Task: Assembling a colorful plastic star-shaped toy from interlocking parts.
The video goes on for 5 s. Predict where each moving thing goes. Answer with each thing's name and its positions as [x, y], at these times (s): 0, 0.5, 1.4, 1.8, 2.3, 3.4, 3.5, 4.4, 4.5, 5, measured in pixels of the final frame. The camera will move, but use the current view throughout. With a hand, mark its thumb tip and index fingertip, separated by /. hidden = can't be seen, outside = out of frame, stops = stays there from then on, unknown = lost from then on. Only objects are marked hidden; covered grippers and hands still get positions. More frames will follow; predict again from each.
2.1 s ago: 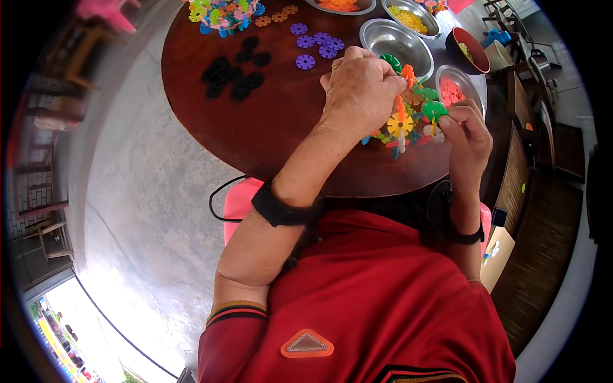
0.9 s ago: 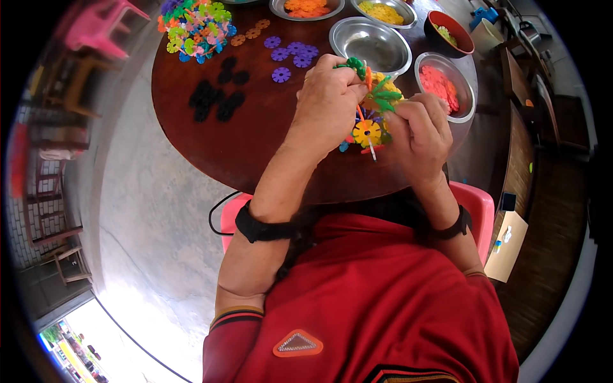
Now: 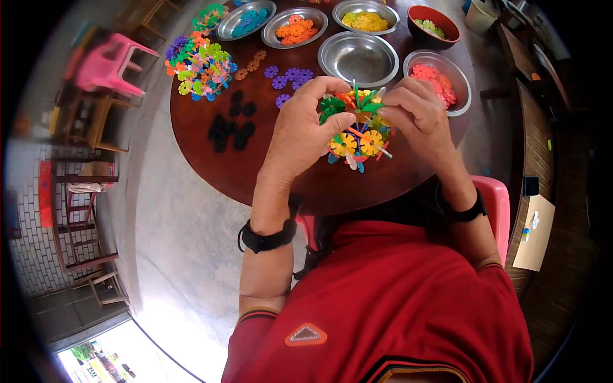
yellow disc ball toy with green top: [356, 127] [358, 124] [361, 130] [369, 130] [373, 129] [361, 123] stops
left hand: [354, 116]/[343, 90] [348, 113]/[350, 86] [365, 129]/[359, 92] [369, 126]/[366, 97] [370, 125]/[369, 97] [344, 94]/[340, 91] [359, 98]/[344, 98] [354, 105]/[347, 96] [356, 106]/[347, 96] [351, 107]/[342, 96]
right hand: [382, 111]/[385, 102] [378, 138]/[383, 126] [390, 127]/[397, 120] [397, 128]/[401, 123] [392, 127]/[398, 122] [377, 141]/[381, 125] [374, 142]/[378, 127] [387, 123]/[394, 120] stops

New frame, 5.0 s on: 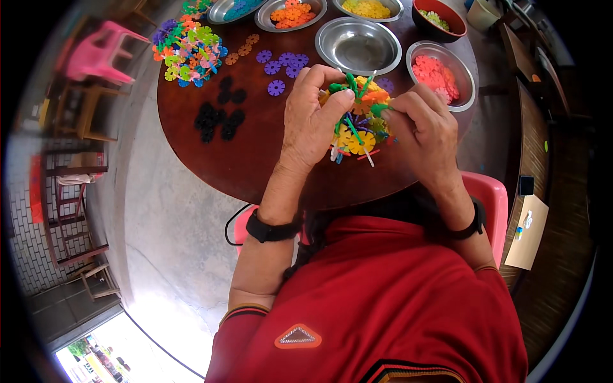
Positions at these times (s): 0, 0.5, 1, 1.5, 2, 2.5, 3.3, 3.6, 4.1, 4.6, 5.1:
left hand: [349, 96]/[340, 84] [357, 92]/[347, 81] [366, 97]/[359, 81] [354, 92]/[363, 82] [353, 90]/[350, 83] [357, 95]/[359, 76] stops
right hand: [387, 113]/[396, 110] [388, 106]/[394, 102] [391, 118]/[398, 113] [388, 119]/[396, 116] [392, 115]/[403, 104] [385, 133]/[393, 128] [388, 121]/[400, 118] stops

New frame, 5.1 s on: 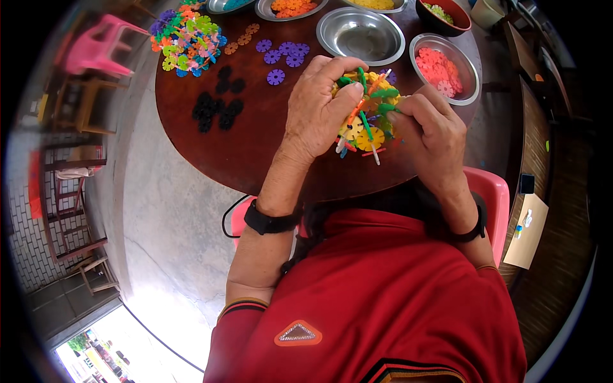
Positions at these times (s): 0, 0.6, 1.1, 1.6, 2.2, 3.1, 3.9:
yellow disc ball toy with green top: [365, 112] [366, 112] [370, 112] [377, 113] [371, 108] [373, 106] [380, 106]
left hand: [359, 89]/[362, 70] [360, 90]/[361, 70] [369, 92]/[366, 72] [373, 92]/[374, 72] [360, 92]/[352, 71] [369, 90]/[367, 65] [374, 86]/[368, 62]
right hand: [392, 113]/[402, 111] [396, 111]/[406, 109] [397, 111]/[405, 108] [394, 108]/[403, 105] [403, 116]/[416, 103] [397, 107]/[406, 103] [402, 104]/[412, 105]

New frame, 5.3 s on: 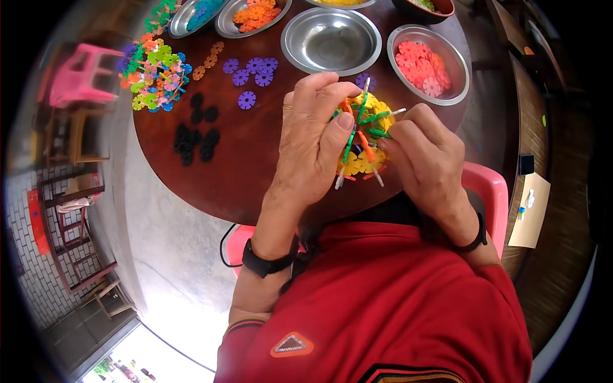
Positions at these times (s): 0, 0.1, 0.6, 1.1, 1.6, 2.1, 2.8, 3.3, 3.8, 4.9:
yellow disc ball toy with green top: [361, 135] [362, 134] [352, 140] [346, 126] [349, 117] [352, 118] [127, 139] [135, 140] [142, 113] [148, 85]
lime, orange and blue disc basket toy: [159, 81] [159, 81] [159, 81] [159, 81] [159, 81] [159, 81] [159, 81] [159, 81] [159, 81] [182, 72]
left hand: [349, 114]/[355, 93] [352, 115]/[356, 93] [317, 142]/[300, 58] [327, 163]/[287, 93] [319, 146]/[306, 131] [311, 131]/[309, 122] [132, 173]/[134, 167] [143, 165]/[144, 163] [148, 140]/[145, 140] [181, 97]/[172, 94]
right hand: [387, 140]/[393, 134] [384, 140]/[391, 134] [387, 128]/[396, 114] [510, 17]/outside [501, 28]/[488, 17] [522, 39]/[510, 28] [523, 54]/[515, 45] [522, 64]/[516, 58] [513, 60]/[507, 55] [539, 109]/[527, 98]

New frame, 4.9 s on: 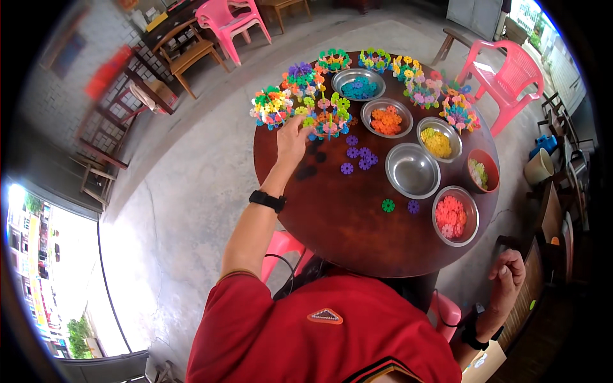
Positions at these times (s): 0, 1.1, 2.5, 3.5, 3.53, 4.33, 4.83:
lime, orange and blue disc basket toy: [325, 116] [377, 210] stops
bunch of purple discs: [360, 156] [360, 156] [360, 156] [361, 162] [362, 162] [361, 165] [352, 179]
left hand: [312, 129]/[307, 121] [271, 150]/[258, 123] [315, 156]/[314, 148] [337, 182]/[345, 171] [339, 182]/[348, 169] [357, 172]/[369, 165] [351, 191]/[367, 181]
right hand: [504, 265]/[501, 258] [495, 256]/[493, 251] [501, 253]/[496, 247] [475, 253]/[473, 248] [475, 254]/[473, 248] [476, 260]/[475, 254] [437, 249]/[440, 229]

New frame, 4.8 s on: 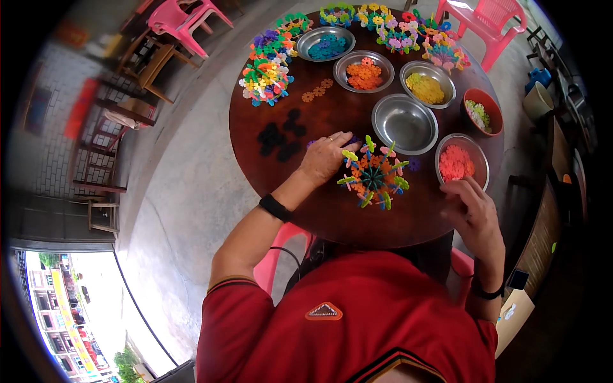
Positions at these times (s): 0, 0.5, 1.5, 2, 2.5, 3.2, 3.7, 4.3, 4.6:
lime, orange and blue disc basket toy: [374, 174] [376, 177] [385, 182] [395, 180] stops
bunch of purple discs: [340, 146] [346, 151] [348, 157] [346, 152] stops
left hand: [343, 158]/[358, 144] [340, 149]/[352, 135] [335, 171]/[338, 138] [299, 145]/[287, 108] [203, 147]/[206, 137] [236, 154]/[231, 146] [252, 158]/[246, 147] stops
right hand: [447, 212]/[447, 189] [397, 203]/[393, 171] [412, 203]/[411, 188] [440, 201]/[448, 177] [554, 218]/[554, 205] [545, 178]/[541, 170] [546, 186]/[545, 179] [537, 181]/[535, 175] [519, 170]/[516, 168]

